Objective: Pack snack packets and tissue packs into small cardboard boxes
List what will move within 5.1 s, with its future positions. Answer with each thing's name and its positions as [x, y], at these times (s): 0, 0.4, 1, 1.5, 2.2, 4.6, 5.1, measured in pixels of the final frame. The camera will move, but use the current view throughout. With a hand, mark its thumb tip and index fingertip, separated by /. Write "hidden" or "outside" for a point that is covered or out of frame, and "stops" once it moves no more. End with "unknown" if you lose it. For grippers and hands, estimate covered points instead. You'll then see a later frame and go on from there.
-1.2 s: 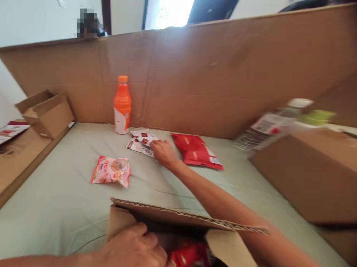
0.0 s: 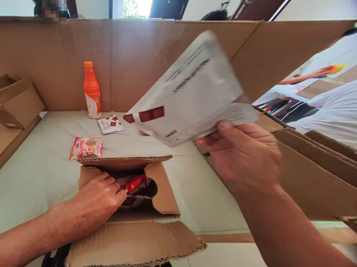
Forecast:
small taped cardboard box: [131, 204] [131, 202] [122, 188] [129, 207] [130, 200] [111, 194] [106, 178]
white Super Meal packet: [190, 96] [126, 198] [106, 235] [128, 178] [119, 185] hidden hidden
red snack packet: [136, 183] [134, 183] [131, 182] [130, 191] [124, 193] hidden hidden
left hand: [112, 196]/[120, 200] [116, 198]/[116, 199] [121, 200]/[117, 201] [115, 199]/[126, 200] [117, 203]/[114, 211] unknown
right hand: [212, 123]/[216, 124] [164, 168]/[154, 165] [136, 232]/[132, 241] [146, 177]/[131, 179] [148, 200]/[132, 188] [150, 227]/[142, 176] [142, 214]/[137, 172]

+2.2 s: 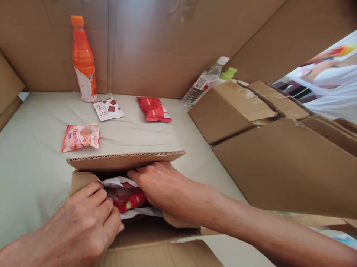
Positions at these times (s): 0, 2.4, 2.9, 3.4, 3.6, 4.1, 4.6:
small taped cardboard box: [137, 208] [112, 198] [105, 180] [213, 184] [226, 166] [219, 147] [215, 108]
right hand: [155, 201]/[135, 186] [161, 237]/[150, 175] [151, 222]/[144, 170] [242, 214]/[260, 182] [249, 192]/[282, 170] [236, 169]/[268, 151] [209, 124]/[236, 110]

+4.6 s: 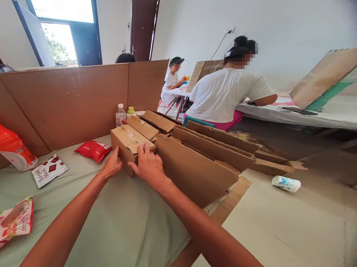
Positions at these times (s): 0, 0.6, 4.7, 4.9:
small taped cardboard box: [129, 148] [120, 156] stops
red walnut snack bag: [93, 151] [93, 151] outside outside
right hand: [131, 162]/[140, 146] [125, 204]/[122, 197] outside/[16, 204] outside

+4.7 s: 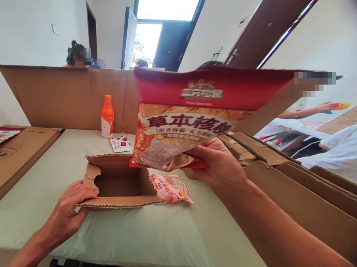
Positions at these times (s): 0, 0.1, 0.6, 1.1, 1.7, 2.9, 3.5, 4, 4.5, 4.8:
small cardboard box with torn flaps: [118, 184] [119, 183] [117, 183] [121, 183] [126, 180] [124, 186] [127, 190] [132, 188] [122, 184] [122, 183]
white Super Meal packet: [121, 144] [121, 144] [121, 144] [121, 144] [121, 144] [121, 144] [121, 144] [144, 156] [172, 170] [170, 171]
red walnut snack bag: [192, 119] [153, 136] [117, 181] [116, 183] [122, 188] stops
pink snack packet: [171, 188] [171, 188] [171, 188] [171, 188] [164, 179] [116, 181] [123, 179] stops
left hand: [87, 199]/[98, 198] [87, 197]/[98, 196] [89, 194]/[96, 190] [95, 187]/[102, 187] [99, 188]/[104, 189] [102, 196]/[114, 184] [105, 200]/[113, 190] [102, 188]/[110, 190] [106, 198]/[113, 188] [106, 196]/[111, 189]
right hand: [177, 145]/[172, 141] [158, 151]/[155, 148] [141, 181]/[136, 182] [135, 178]/[129, 180] [174, 186]/[163, 176] [125, 186]/[114, 185] [140, 150]/[135, 146] unknown

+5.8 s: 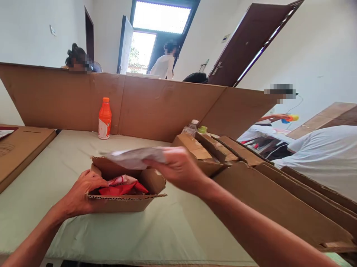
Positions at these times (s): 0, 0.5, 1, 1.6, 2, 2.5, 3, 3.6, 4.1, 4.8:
small cardboard box with torn flaps: [124, 189] [123, 186] [122, 185] [122, 184] [120, 187] [110, 184] [160, 200] [229, 194] [235, 199] [235, 199]
white Super Meal packet: [136, 157] [115, 176] [119, 172] [119, 172] hidden hidden hidden hidden hidden hidden
left hand: [104, 198]/[112, 191] [106, 199]/[110, 193] [99, 198]/[108, 186] [94, 181]/[89, 166] [94, 180]/[90, 164] unknown
right hand: [142, 161]/[146, 171] [128, 173]/[124, 177] [138, 166]/[129, 164] [155, 171]/[144, 171] [143, 178]/[135, 163] [134, 195]/[128, 175] [196, 226]/[187, 202] [249, 215]/[261, 202] [213, 257]/[203, 247] [165, 238]/[159, 227]

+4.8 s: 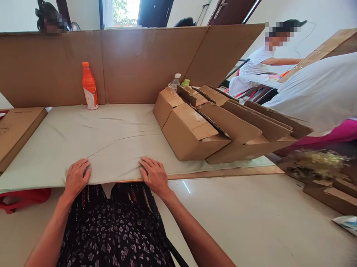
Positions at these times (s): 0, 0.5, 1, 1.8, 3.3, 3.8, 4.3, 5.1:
small cardboard box with torn flaps: [192, 133] [192, 133] [192, 133] [192, 133] [192, 133] [192, 133] [192, 133] [189, 127]
left hand: [90, 169]/[91, 164] [91, 167]/[89, 161] [91, 168]/[89, 161] [92, 169]/[89, 162] [89, 167]/[86, 162] [91, 156]/[88, 156] [119, 133]/[118, 131] [179, 116]/[189, 121]
right hand: [141, 167]/[138, 162] [142, 166]/[138, 161] [141, 166]/[137, 161] [141, 167]/[137, 162] [135, 167]/[136, 160] [139, 166]/[136, 162] [245, 143]/[230, 136] [220, 121]/[210, 118]

